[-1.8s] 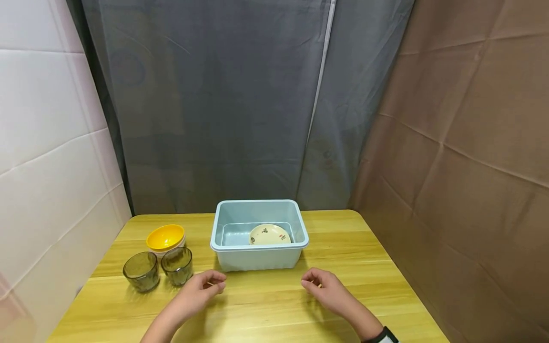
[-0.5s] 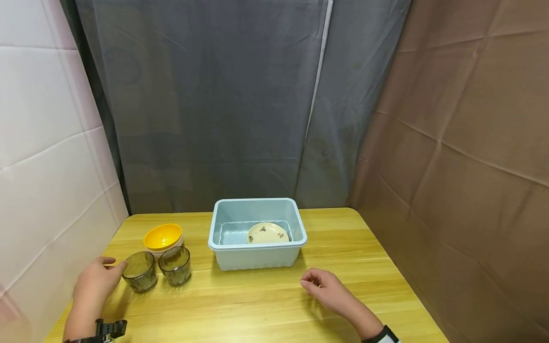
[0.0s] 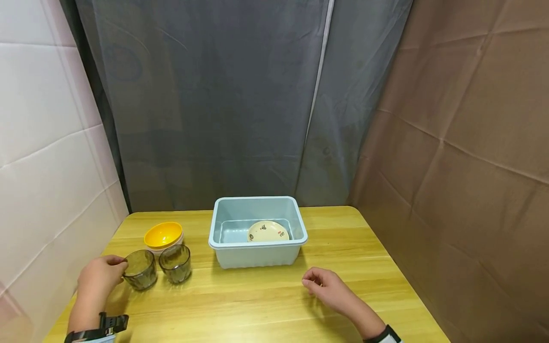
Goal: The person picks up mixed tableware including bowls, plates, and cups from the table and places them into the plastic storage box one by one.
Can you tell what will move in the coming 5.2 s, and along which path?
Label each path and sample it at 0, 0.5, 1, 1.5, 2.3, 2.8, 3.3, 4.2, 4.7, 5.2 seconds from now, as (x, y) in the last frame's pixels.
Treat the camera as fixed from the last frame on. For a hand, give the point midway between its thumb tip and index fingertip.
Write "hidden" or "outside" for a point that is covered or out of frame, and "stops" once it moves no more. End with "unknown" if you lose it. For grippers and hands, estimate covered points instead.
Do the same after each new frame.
smoky glass cup: (140, 270) (133, 273) (143, 272) (189, 274) (249, 274) (265, 277) (272, 279) (277, 278) (285, 267) (269, 231)
left hand: (131, 265) (126, 265) (136, 262) (186, 261) (245, 265) (260, 268) (267, 270) (269, 266) (249, 274) (242, 279)
right hand: (309, 283) (310, 282) (309, 277) (306, 276) (292, 266) (283, 266) (287, 269) (294, 269) (300, 256) (285, 220)

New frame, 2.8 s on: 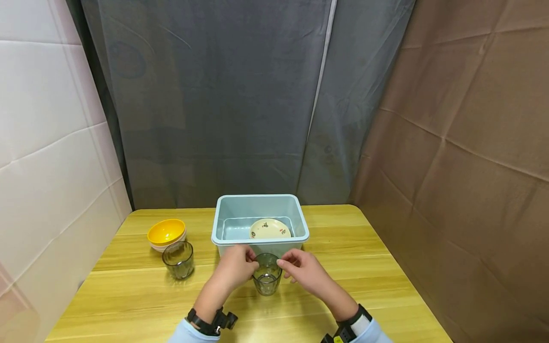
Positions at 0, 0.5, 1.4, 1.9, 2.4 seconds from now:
smoky glass cup: (267, 273) (273, 276) (279, 275) (287, 264) (271, 228)
left hand: (262, 265) (269, 267) (271, 263) (251, 271) (244, 276)
right hand: (285, 263) (288, 267) (296, 266) (302, 253) (287, 218)

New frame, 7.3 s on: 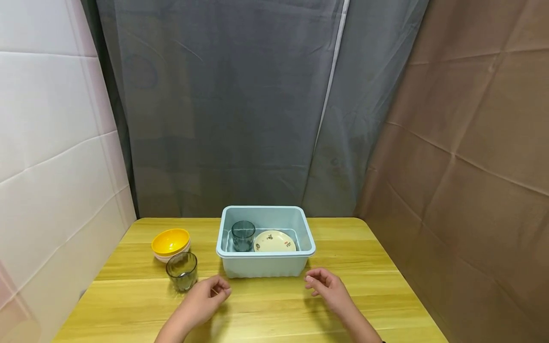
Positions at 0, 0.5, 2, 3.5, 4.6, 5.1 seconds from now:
smoky glass cup: (182, 272) (182, 272) (183, 272) (213, 289) (258, 294) (264, 294)
left hand: (237, 291) (236, 294) (176, 262) (211, 276) (257, 282) (262, 284)
right hand: (313, 276) (309, 282) (308, 290) (304, 288) (276, 285) (279, 287)

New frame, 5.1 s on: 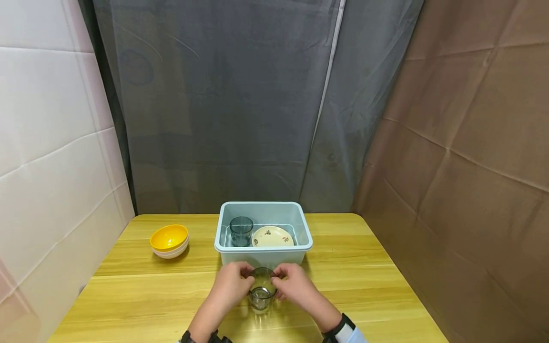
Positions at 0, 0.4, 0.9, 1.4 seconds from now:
smoky glass cup: (262, 289) (265, 289) (274, 282) hidden
left hand: (260, 278) (263, 277) (246, 276) unknown
right hand: (277, 281) (280, 281) (289, 272) unknown

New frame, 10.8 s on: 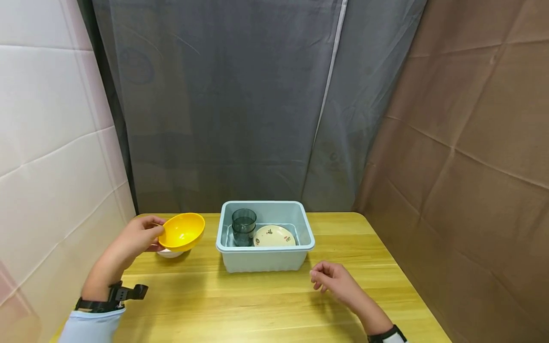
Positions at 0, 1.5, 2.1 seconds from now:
yellow plastic bowl: (182, 232) (256, 267) hidden
left hand: (172, 228) (248, 256) unknown
right hand: (317, 275) (294, 260) unknown

